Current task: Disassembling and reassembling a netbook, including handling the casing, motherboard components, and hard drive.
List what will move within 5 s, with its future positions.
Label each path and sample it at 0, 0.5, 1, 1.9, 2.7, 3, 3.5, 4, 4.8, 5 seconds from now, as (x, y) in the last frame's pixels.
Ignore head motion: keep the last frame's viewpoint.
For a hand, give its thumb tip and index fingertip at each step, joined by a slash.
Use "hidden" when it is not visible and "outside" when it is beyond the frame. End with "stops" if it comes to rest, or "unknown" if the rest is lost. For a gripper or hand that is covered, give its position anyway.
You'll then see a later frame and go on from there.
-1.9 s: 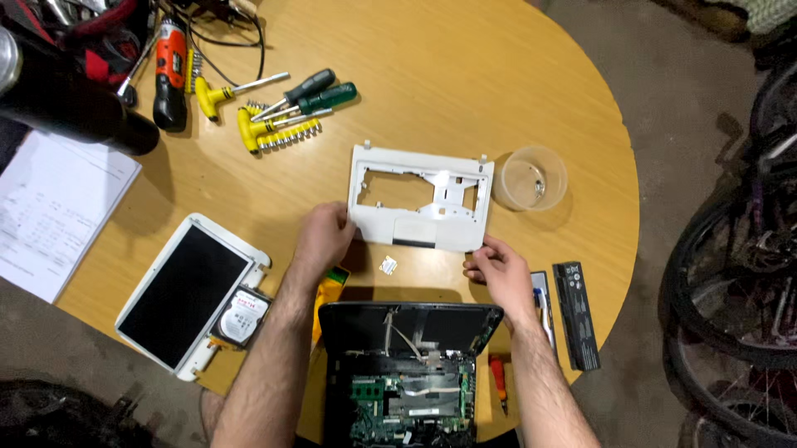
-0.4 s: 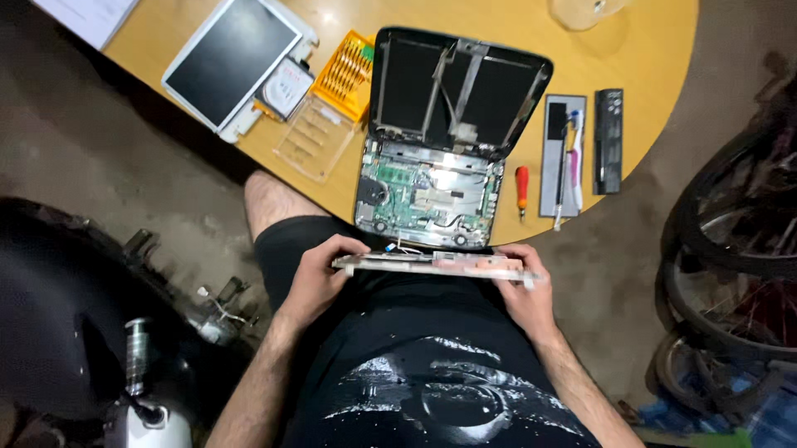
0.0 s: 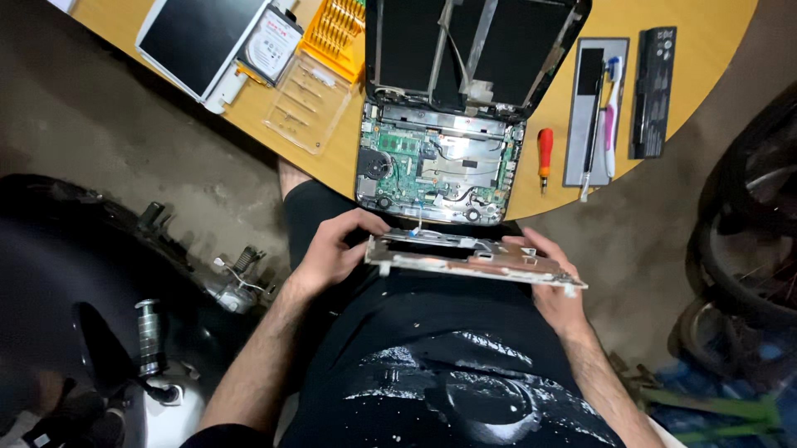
white netbook palmrest cover: (471, 260) (507, 259) (506, 261) (463, 273) (452, 282) (457, 279) (447, 293) (446, 292) (446, 302) (442, 287)
left hand: (376, 234)/(382, 232) (405, 197)/(404, 165) (400, 193)/(405, 168) (405, 222)/(418, 237) (397, 228)/(435, 232) (393, 241)/(427, 245) (427, 268)/(434, 252) (422, 264)/(428, 265) (380, 216)/(390, 217) (379, 226)/(389, 207)
right hand: (528, 267)/(522, 230) (551, 266)/(544, 256) (547, 265)/(540, 255) (518, 256)/(507, 256) (509, 273)/(502, 264) (517, 271)/(507, 263) (514, 284)/(503, 273) (511, 282)/(501, 272) (514, 285)/(506, 273) (510, 279)/(502, 268)

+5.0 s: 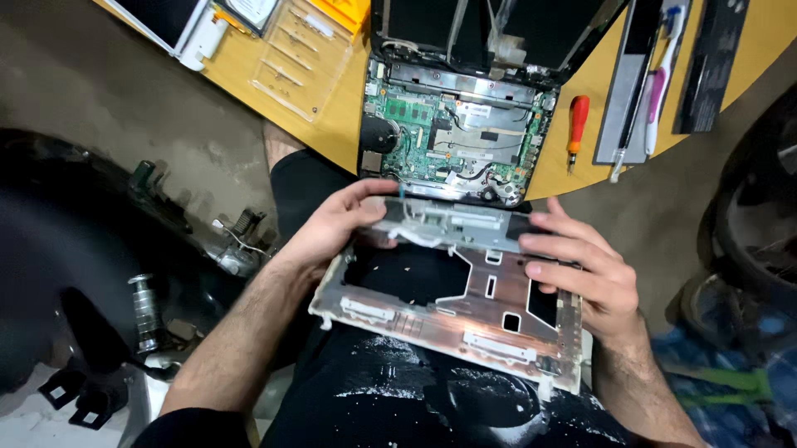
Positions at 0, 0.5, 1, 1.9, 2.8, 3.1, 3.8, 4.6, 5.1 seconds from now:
white netbook palmrest cover: (453, 284) (480, 213) (471, 217) (470, 222) (468, 219) (464, 220) (468, 223) stops
left hand: (385, 210)/(396, 186) (393, 144)/(409, 114) (461, 172)/(447, 132) (461, 182)/(465, 146) (454, 195)/(471, 137) (442, 196)/(470, 143) (445, 197)/(469, 147) (445, 204)/(468, 151) (445, 205)/(469, 149)
right hand: (534, 287)/(524, 272) (623, 179)/(618, 131) (491, 177)/(488, 136) (486, 184)/(490, 149) (485, 184)/(484, 144) (481, 185)/(481, 146) (488, 186)/(477, 148) (491, 181)/(487, 162) (484, 191)/(486, 163)

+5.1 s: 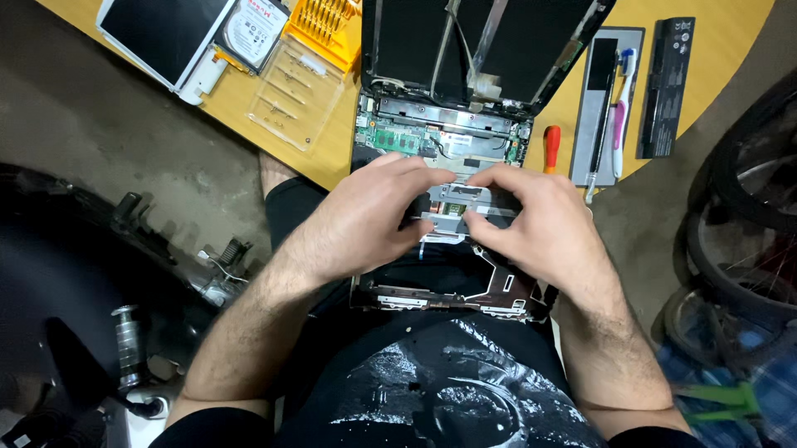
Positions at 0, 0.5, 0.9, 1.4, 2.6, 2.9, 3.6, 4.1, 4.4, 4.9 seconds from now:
white netbook palmrest cover: (452, 250) (449, 251) (450, 250) (457, 242) (461, 210) (456, 189) (454, 181) (481, 200) (450, 182) (443, 173)
left hand: (433, 229)/(453, 177) (431, 221)/(451, 177) (437, 211)/(449, 176) (349, 194)/(387, 184) (367, 212)/(373, 212) (368, 193)/(360, 170) (369, 184)/(368, 163) (391, 196)/(391, 178) (367, 168)/(365, 139) (411, 163)/(416, 172)
right hand: (468, 215)/(468, 189) (454, 214)/(466, 185) (451, 213)/(465, 186) (463, 180)/(454, 173) (519, 244)/(534, 218) (523, 223)/(526, 205) (526, 221)/(542, 198) (554, 237)/(564, 223) (521, 217)/(528, 204) (514, 204)/(519, 192)

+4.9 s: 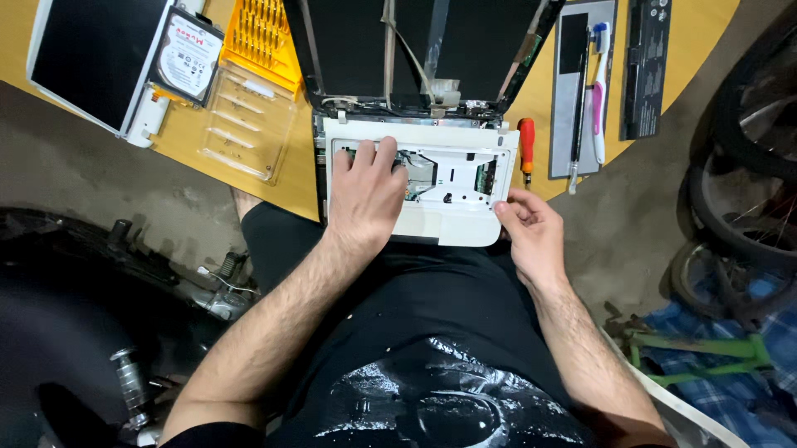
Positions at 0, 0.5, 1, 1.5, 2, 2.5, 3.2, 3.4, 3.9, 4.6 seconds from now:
white netbook palmrest cover: (418, 182) (417, 182) (413, 179) (415, 178) (407, 175) stops
left hand: (383, 176)/(389, 188) (400, 175)/(397, 181) (415, 188)/(408, 194) (416, 189)/(408, 193) (415, 190)/(406, 193) (401, 188)/(394, 197) (315, 159)/(307, 147) (319, 158)/(312, 140) (315, 173)/(312, 153) (346, 213)/(309, 153)
right hand: (497, 204)/(502, 189) (495, 203)/(499, 189) (486, 203)/(514, 176) (417, 240)/(414, 208) (412, 234)/(410, 208) (410, 232)/(407, 202) (410, 231)/(405, 203) (411, 233)/(407, 205) (474, 199)/(500, 162) (448, 241)/(447, 192)

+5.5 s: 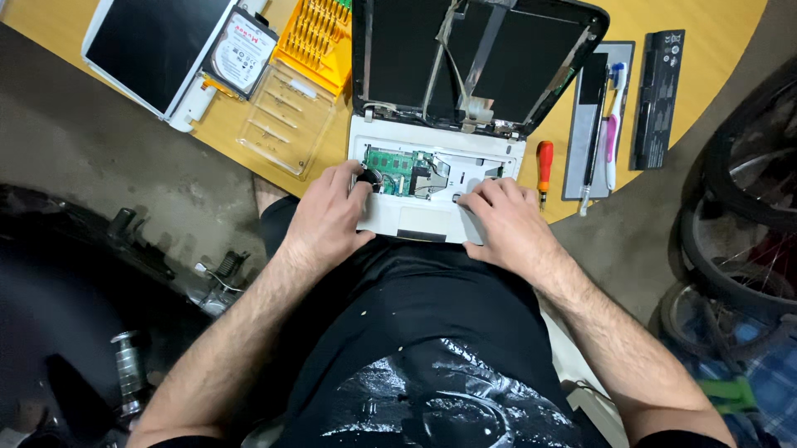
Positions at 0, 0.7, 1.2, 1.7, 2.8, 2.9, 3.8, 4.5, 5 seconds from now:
white netbook palmrest cover: (431, 180) (432, 180) (433, 179) (432, 179) (436, 187) (438, 197) (437, 208) (428, 219) (428, 215)
open netbook with black lid: (443, 122) (443, 122) (443, 122) (443, 122) (445, 127) (444, 136) (443, 148) (432, 163) (431, 154)
left hand: (368, 236)/(364, 192) (361, 230)/(362, 189) (371, 235)/(366, 190) (369, 236)/(363, 189) (367, 164)/(341, 110) (363, 164)/(344, 117) (358, 169)/(358, 138) (357, 179)/(354, 137) (367, 170)/(356, 139)
right hand: (469, 247)/(463, 205) (466, 248)/(461, 203) (467, 248)/(462, 204) (466, 250)/(459, 204) (470, 250)/(461, 207) (475, 256)/(464, 214) (523, 168)/(532, 150) (523, 177)/(514, 163) (523, 170)/(519, 153)

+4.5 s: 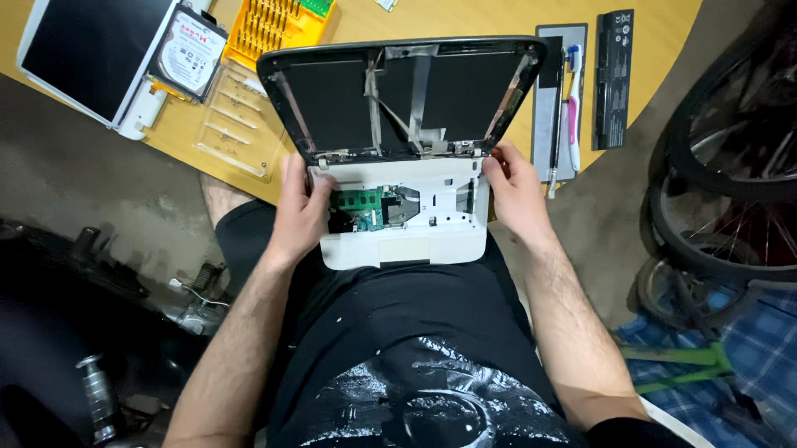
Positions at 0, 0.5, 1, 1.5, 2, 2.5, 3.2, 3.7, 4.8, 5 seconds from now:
white netbook palmrest cover: (398, 212) (398, 207) (398, 204) (401, 205) (400, 204) (399, 203) (392, 190) (393, 172) (391, 162) (391, 162)
open netbook with black lid: (397, 154) (396, 145) (394, 142) (401, 142) (399, 141) (398, 140) (389, 128) (390, 110) (390, 99) (390, 99)
left hand: (323, 176)/(316, 133) (332, 166)/(318, 134) (333, 163)/(309, 126) (331, 163)/(312, 124) (338, 165)/(322, 131) (352, 163)/(326, 129) (344, 159)/(305, 137) (307, 164)/(301, 144) (368, 175)/(363, 178) (385, 169)/(375, 173)
right hand: (490, 162)/(480, 148) (489, 154)/(484, 138) (472, 151)/(470, 138) (471, 152)/(472, 130) (452, 164)/(472, 124) (456, 152)/(471, 122) (456, 158)/(478, 128) (470, 162)/(482, 130) (494, 154)/(495, 141) (462, 170)/(463, 162)

